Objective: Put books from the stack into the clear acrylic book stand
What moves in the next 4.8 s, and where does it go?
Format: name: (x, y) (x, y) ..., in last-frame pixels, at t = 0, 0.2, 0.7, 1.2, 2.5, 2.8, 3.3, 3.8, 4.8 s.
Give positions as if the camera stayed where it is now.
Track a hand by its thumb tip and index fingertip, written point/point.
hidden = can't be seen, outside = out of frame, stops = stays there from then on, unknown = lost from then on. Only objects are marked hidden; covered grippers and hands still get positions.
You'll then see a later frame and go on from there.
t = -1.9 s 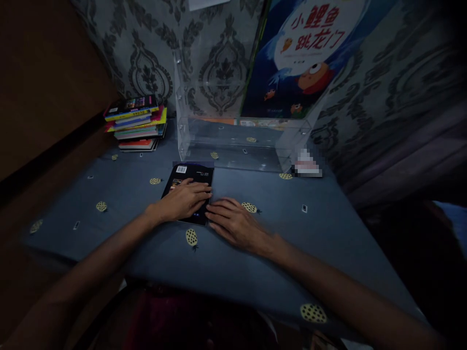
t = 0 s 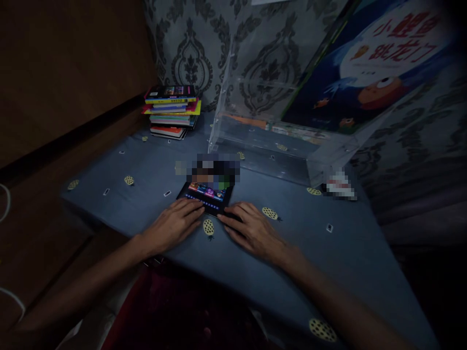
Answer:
dark blue book with white title: (209, 187) (209, 187) (209, 186) (213, 184) (214, 199) (214, 199) (216, 199) (215, 198) (208, 197)
left hand: (199, 221)/(207, 211) (191, 217)/(200, 206) (189, 184)/(193, 174) (205, 177)/(207, 172) (209, 172)/(217, 168) (208, 173)/(219, 168) (215, 174)/(226, 170) (246, 189)/(241, 182) (245, 190)/(238, 186)
right hand: (226, 225)/(215, 218) (226, 225)/(214, 218) (225, 217)/(217, 208) (235, 203)/(236, 187) (215, 188)/(212, 175) (225, 189)/(225, 174) (246, 187)/(238, 176) (254, 181)/(244, 171) (252, 184)/(243, 178)

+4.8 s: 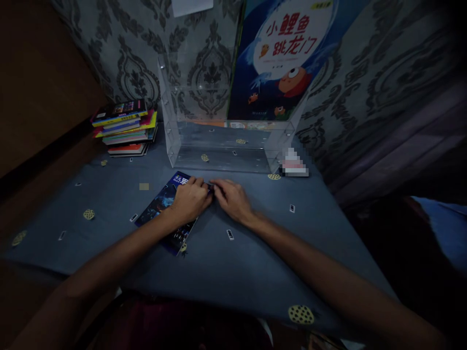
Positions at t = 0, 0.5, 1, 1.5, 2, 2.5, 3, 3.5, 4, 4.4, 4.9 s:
dark blue book with white title: (176, 210) (178, 207) (181, 200) (180, 201) (181, 200) (182, 201) (182, 200) (180, 200) stops
left hand: (210, 194)/(205, 191) (198, 208)/(203, 190) (206, 195)/(207, 176) (205, 201)/(206, 181) (201, 200)/(205, 186) (192, 193)/(206, 192) (189, 196)/(205, 199) (187, 205)/(205, 205) (189, 214)/(204, 212) (190, 219)/(204, 216) (192, 237)/(201, 223)
right hand: (215, 186)/(207, 183) (206, 197)/(200, 189) (207, 186)/(200, 173) (205, 187)/(201, 174) (206, 192)/(201, 178) (208, 215)/(197, 204) (210, 222)/(196, 215) (200, 239)/(192, 233) (195, 236)/(194, 230) stops

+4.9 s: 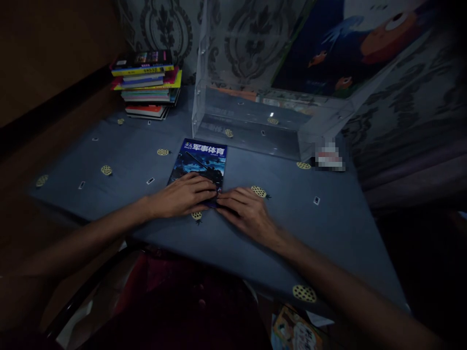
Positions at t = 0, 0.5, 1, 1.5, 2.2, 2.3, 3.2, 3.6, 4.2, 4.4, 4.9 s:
dark blue book with white title: (198, 172) (198, 171) (199, 171) (198, 173) (200, 172) (200, 172) (213, 166) (237, 145) (238, 151) (237, 154) (250, 157)
left hand: (209, 208)/(219, 197) (209, 202)/(213, 196) (207, 197)/(214, 194) (194, 168)/(192, 153) (189, 153)/(186, 150) (190, 152)/(188, 149) (197, 134)/(194, 137) (202, 103)/(211, 124) (211, 135)/(204, 155) (212, 150)/(208, 167) (238, 142)/(220, 171)
right hand: (217, 208)/(213, 203) (218, 205)/(213, 202) (216, 202)/(212, 192) (214, 162)/(220, 149) (210, 162)/(219, 148) (210, 162)/(219, 148) (232, 159)/(228, 152) (266, 151)/(261, 147) (268, 164)/(263, 155) (268, 163)/(262, 151) (282, 162)/(275, 160)

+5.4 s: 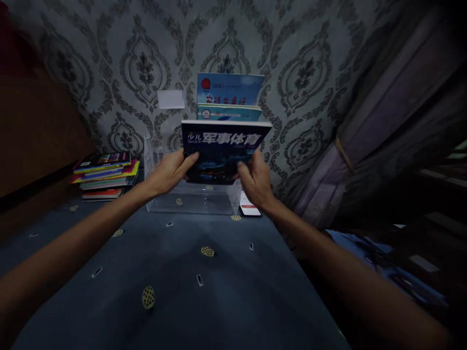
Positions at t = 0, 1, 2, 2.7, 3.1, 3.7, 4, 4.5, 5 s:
dark blue book with white title: (219, 153) (224, 160) (221, 168) stops
left hand: (200, 153)/(195, 164) (213, 159)/(208, 165) (205, 166)/(202, 170) (204, 164)/(202, 165) (203, 162)/(201, 165) (203, 161)/(202, 165) (202, 162)/(200, 167) (203, 161)/(201, 169) (204, 163)/(201, 173)
right hand: (238, 161)/(236, 154) (238, 165)/(235, 159) (239, 170)/(240, 164) (240, 165)/(243, 157) (241, 163)/(242, 162) (243, 163)/(242, 163) (243, 162)/(242, 163) (243, 159)/(243, 167) (243, 161)/(244, 173)

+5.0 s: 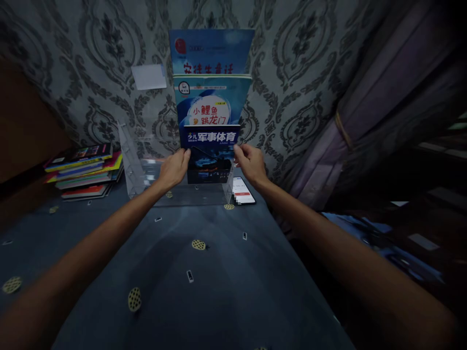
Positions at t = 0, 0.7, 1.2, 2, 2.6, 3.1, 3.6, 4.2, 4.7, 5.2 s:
black book with pink edge: (80, 156) (80, 156) (80, 156) (74, 156) (76, 157) (73, 164) (76, 224) (89, 229) (116, 260) (159, 262)
left hand: (188, 150)/(188, 161) (189, 152)/(188, 164) (191, 157)/(188, 164) (101, 163)/(92, 157) (109, 162)/(102, 157) (86, 177)/(95, 172) (58, 251)/(87, 238) (80, 220)/(80, 212) (120, 240)/(123, 222) (164, 232)/(167, 223)
right hand: (233, 144)/(235, 158) (234, 146)/(234, 159) (233, 149)/(233, 156) (198, 231)/(199, 237) (195, 230)/(202, 240) (193, 232)/(200, 240) (193, 234)/(201, 242) (191, 235)/(200, 242) (195, 236)/(198, 241) (179, 238)/(172, 235)

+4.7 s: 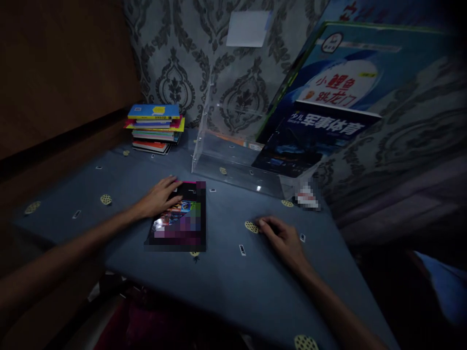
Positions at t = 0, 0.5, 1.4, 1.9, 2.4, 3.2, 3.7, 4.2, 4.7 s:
black book with pink edge: (179, 213) (229, 230) (217, 220) (216, 214) (215, 206) (216, 207) (211, 205) (201, 206) (201, 216)
left hand: (181, 197)/(182, 183) (222, 205)/(223, 198) (219, 198)/(223, 199) (231, 230)/(229, 211) (224, 228)/(227, 215) (227, 226)/(225, 220) (228, 227)/(226, 220) (196, 198)/(199, 194) (199, 202)/(196, 194)
right hand: (258, 220)/(255, 225) (241, 216)/(233, 211) (250, 219)/(241, 213) (249, 220)/(238, 215) (245, 224)/(235, 220) (245, 224)/(235, 216) (242, 229)/(232, 220) (237, 231)/(226, 220) (232, 213)/(220, 203)

